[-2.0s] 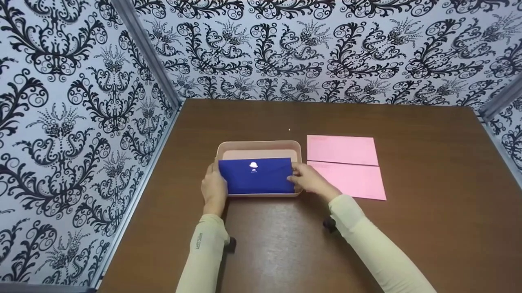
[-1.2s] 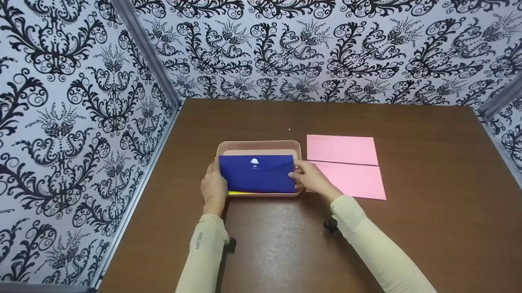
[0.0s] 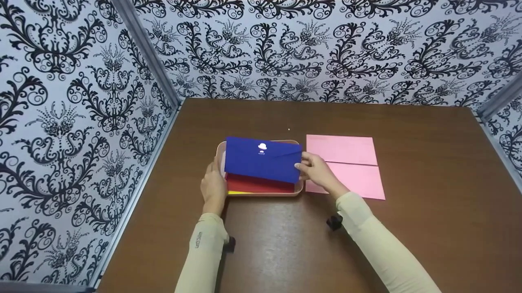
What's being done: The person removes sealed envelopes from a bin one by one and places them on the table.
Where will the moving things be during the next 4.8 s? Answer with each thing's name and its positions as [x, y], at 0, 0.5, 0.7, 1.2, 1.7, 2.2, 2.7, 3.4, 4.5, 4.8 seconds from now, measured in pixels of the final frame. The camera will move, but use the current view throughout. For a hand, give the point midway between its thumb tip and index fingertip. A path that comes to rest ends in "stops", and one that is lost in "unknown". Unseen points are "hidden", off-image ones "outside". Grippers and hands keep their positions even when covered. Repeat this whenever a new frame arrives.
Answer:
blue envelope: [263, 160] [269, 155] [273, 153] [281, 149] [290, 142] [306, 129] [326, 120] [338, 120] [342, 123] [343, 123]
right hand: [295, 165] [301, 162] [303, 159] [313, 152] [321, 148] [335, 137] [355, 128] [368, 123] [373, 129] [374, 132]

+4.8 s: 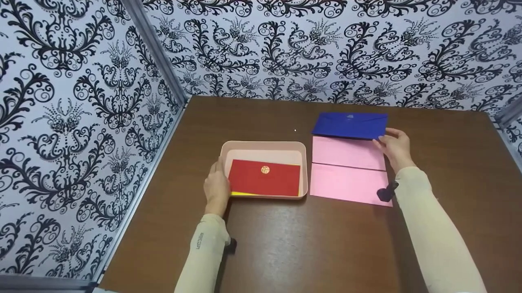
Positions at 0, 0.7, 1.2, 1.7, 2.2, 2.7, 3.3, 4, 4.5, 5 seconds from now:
right hand: [383, 136] [386, 138] [386, 139] [388, 135] [387, 132] [367, 145] [367, 151] [367, 151] [365, 148] [357, 146]

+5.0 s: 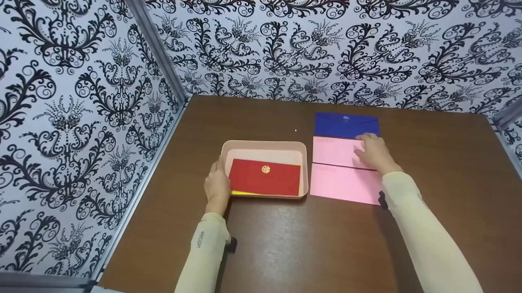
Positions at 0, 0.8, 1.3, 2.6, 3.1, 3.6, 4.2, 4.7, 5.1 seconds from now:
right hand: [358, 146] [339, 148] [329, 151] [316, 159] [312, 160] [310, 162] [305, 162] [299, 164] [295, 169]

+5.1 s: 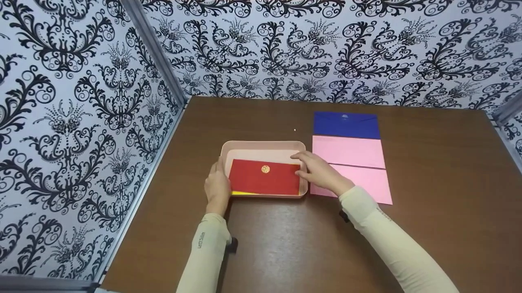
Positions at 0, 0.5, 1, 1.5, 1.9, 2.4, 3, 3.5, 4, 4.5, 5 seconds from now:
right hand: [295, 168] [292, 170] [291, 172] [289, 178] [288, 179] [287, 176] [287, 174] [286, 172] [286, 169] [286, 168] [289, 166]

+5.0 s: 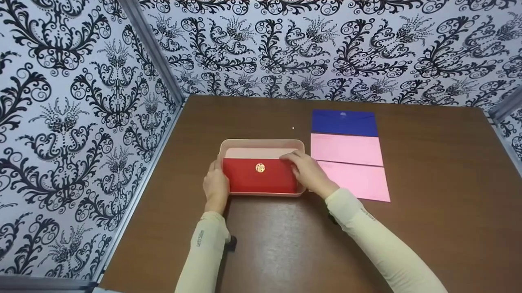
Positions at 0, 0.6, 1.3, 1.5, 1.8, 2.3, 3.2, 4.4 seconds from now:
red envelope with gold seal: [259, 176] [259, 176] [260, 175] [261, 175] [261, 174] [262, 174] [263, 170] [270, 162]
right hand: [288, 164] [290, 164] [290, 163] [291, 163] [292, 162] [292, 161] [295, 157] [303, 153]

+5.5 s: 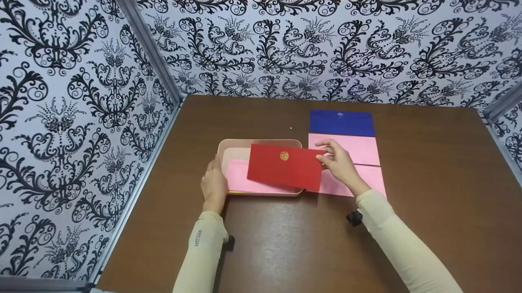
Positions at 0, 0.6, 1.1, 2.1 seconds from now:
red envelope with gold seal: [285, 168] [298, 176] [310, 173] [330, 163]
right hand: [318, 153] [333, 158] [346, 160] [368, 157]

